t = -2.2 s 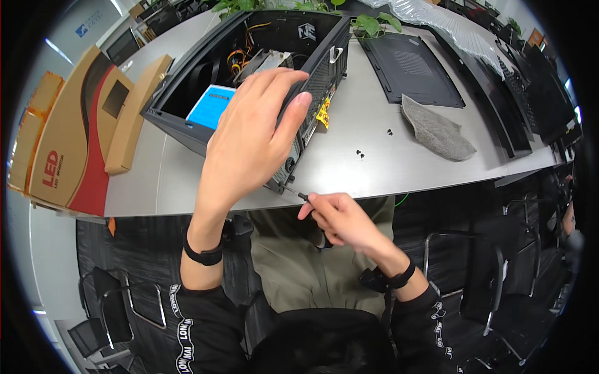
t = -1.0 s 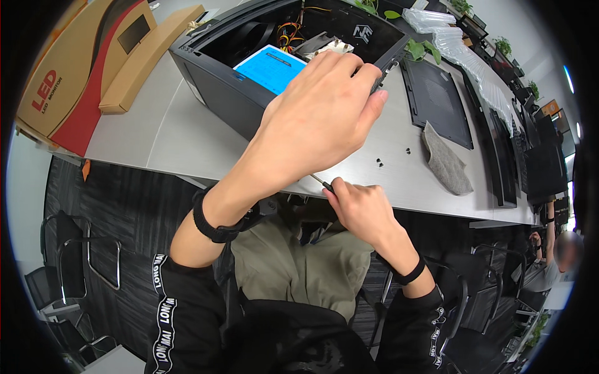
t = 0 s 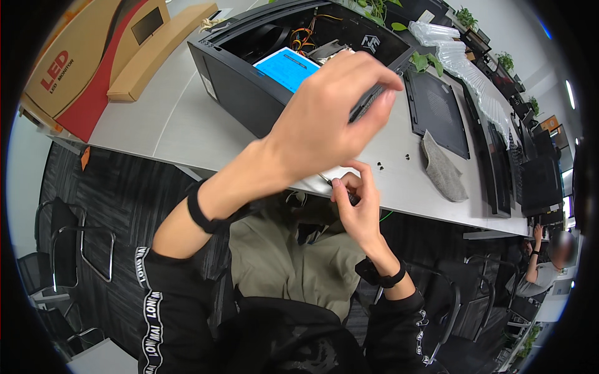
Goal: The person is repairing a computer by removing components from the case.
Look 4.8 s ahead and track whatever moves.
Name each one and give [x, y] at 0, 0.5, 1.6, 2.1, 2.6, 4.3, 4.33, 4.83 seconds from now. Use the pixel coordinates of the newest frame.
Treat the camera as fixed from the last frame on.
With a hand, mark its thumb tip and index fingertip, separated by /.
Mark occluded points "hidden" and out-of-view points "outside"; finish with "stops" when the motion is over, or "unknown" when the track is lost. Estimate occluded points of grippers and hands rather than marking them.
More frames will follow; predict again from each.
black-handled screwdriver: [332, 183] [338, 186] [344, 199] [345, 195] [338, 191] [323, 186] stops
left hand: [383, 112]/[386, 96] [323, 205]/[333, 194] [324, 200]/[339, 185] [324, 200]/[336, 184] [323, 192]/[328, 183] [298, 172]/[309, 159] [298, 171]/[309, 158] [298, 171]/[303, 163]
right hand: [335, 182]/[341, 165] [350, 176]/[353, 158] [339, 200]/[350, 202] [343, 197]/[354, 193] [345, 190]/[348, 186] [328, 191]/[341, 173] [326, 191]/[340, 173] [323, 193]/[335, 178]

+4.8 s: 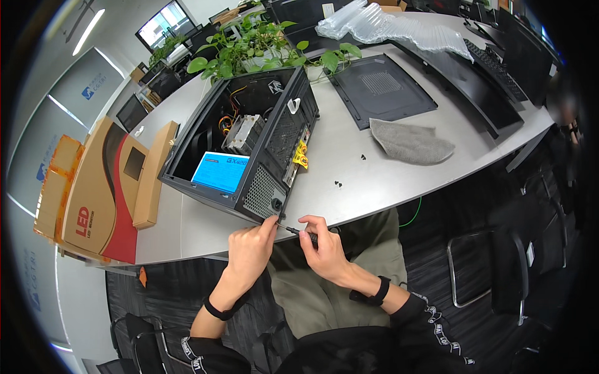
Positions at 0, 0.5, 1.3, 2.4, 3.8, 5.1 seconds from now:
black-handled screwdriver: [295, 231] [302, 226] [381, 224] [363, 235] [310, 197] [304, 196]
left hand: [273, 227]/[273, 218] [270, 226]/[269, 222] [335, 213]/[327, 212] [233, 190]/[232, 176] [256, 151]/[251, 138] [254, 151]/[249, 137]
right hand: [300, 233]/[303, 217] [303, 231]/[305, 218] [384, 223]/[386, 219] [362, 239]/[366, 232] [318, 200]/[321, 188] [311, 197]/[305, 178]

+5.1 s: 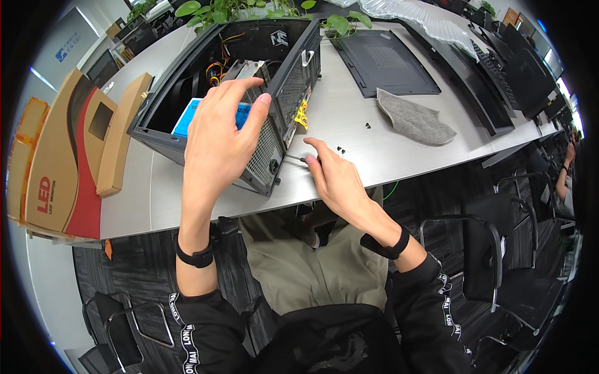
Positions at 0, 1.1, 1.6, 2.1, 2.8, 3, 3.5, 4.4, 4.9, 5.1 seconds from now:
black-handled screwdriver: [305, 160] [305, 160] [308, 160] [308, 157] [305, 158] [308, 156] [308, 157] [308, 163] [291, 163] [291, 164]
right hand: [312, 161]/[308, 140] [313, 163]/[311, 146] [313, 162]/[306, 146] [313, 157]/[309, 144] [312, 160]/[311, 144] [311, 157]/[309, 141] [313, 158]/[310, 139] [305, 159]/[308, 153] [287, 158]/[292, 155] [287, 160]/[292, 156]

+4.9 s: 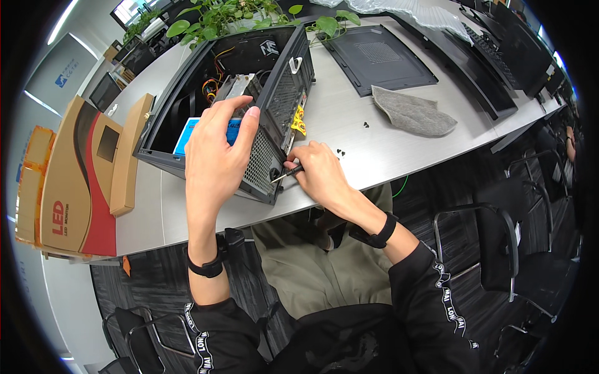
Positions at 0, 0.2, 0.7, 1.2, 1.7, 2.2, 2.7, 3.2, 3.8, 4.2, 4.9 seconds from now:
black-handled screwdriver: [293, 170] [293, 171] [293, 171] [320, 178] [361, 164] [369, 142] [416, 124] [401, 137] [381, 133] [388, 142] [387, 145]
small black screw: hidden hidden hidden [316, 166] [354, 146] stops
left hand: [254, 110]/[245, 101] [255, 110]/[244, 103] [252, 110]/[243, 101] [254, 111]/[246, 101] [255, 112]/[244, 102] [255, 109]/[246, 100] [259, 93]/[249, 87] [253, 105]/[250, 94] [237, 107]/[240, 95] [219, 107]/[225, 91] [263, 115]/[255, 93]
right hand: [289, 165]/[294, 162] [289, 167]/[293, 163] [290, 166]/[293, 163] [324, 175]/[322, 166] [355, 154]/[358, 144] [364, 134]/[367, 132] [400, 114]/[387, 118] [384, 128]/[377, 132] [371, 131]/[374, 129] [379, 145]/[373, 144] [378, 147]/[378, 140]

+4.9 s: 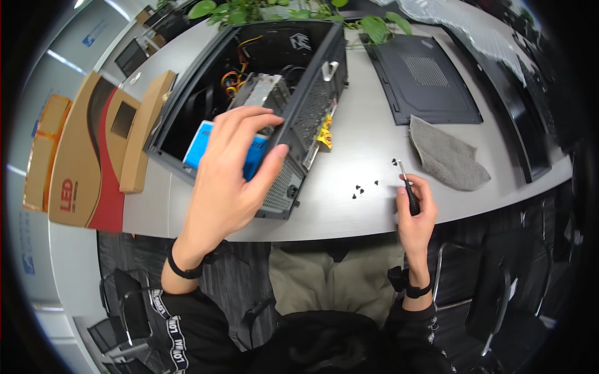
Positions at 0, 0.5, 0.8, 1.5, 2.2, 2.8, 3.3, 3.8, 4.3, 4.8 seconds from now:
black-handled screwdriver: [409, 189] [414, 188] [413, 182] [414, 183] [407, 187] [411, 178] [411, 173] [403, 184] [394, 183] [478, 160]
left hand: [276, 151]/[270, 122] [256, 181]/[236, 119] [180, 124]/[179, 104] [185, 112]/[188, 100] [186, 115]/[192, 104] [183, 113]/[192, 110] [184, 112]/[193, 113] [184, 112]/[193, 115] [179, 115]/[188, 116] [188, 112]/[193, 111]
right hand: [399, 189]/[401, 180] [409, 192]/[412, 177] [412, 186]/[414, 171] [408, 193]/[403, 190] [406, 197]/[403, 178] [408, 196]/[409, 170] [406, 194]/[414, 165] [411, 200]/[403, 185] [390, 205]/[392, 185] [470, 172]/[473, 158]

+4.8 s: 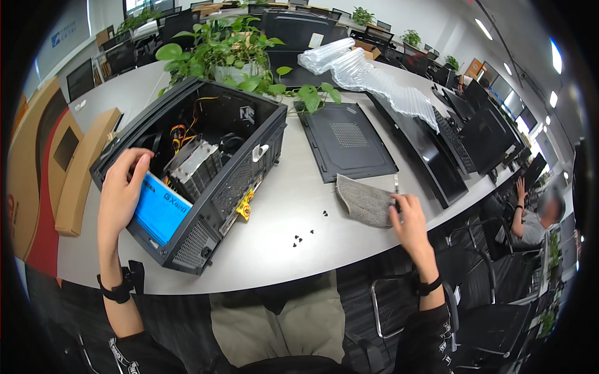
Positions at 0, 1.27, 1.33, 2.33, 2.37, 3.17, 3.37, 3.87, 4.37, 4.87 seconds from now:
black-handled screwdriver: [397, 198] hidden hidden [392, 185] stops
gray cleaning cloth: [368, 202] [373, 198] [385, 200] [378, 277] [374, 283] [358, 294] [312, 311] [213, 270] [203, 261] [194, 263]
left hand: [144, 158]/[146, 159] [139, 162]/[140, 162] [141, 153]/[145, 156] [134, 150]/[139, 150] [137, 149]/[141, 149] [145, 155]/[141, 143] [144, 156]/[140, 143] [144, 157]/[144, 162] [142, 156]/[145, 170] [143, 158]/[146, 167]
right hand: [391, 210]/[392, 198] [395, 203]/[396, 199] [413, 202]/[407, 200] [376, 290]/[374, 283] [373, 295]/[372, 287] [370, 282]/[369, 275] [325, 290]/[318, 280] [222, 268]/[214, 247] [193, 267]/[188, 256] [185, 273]/[184, 253]

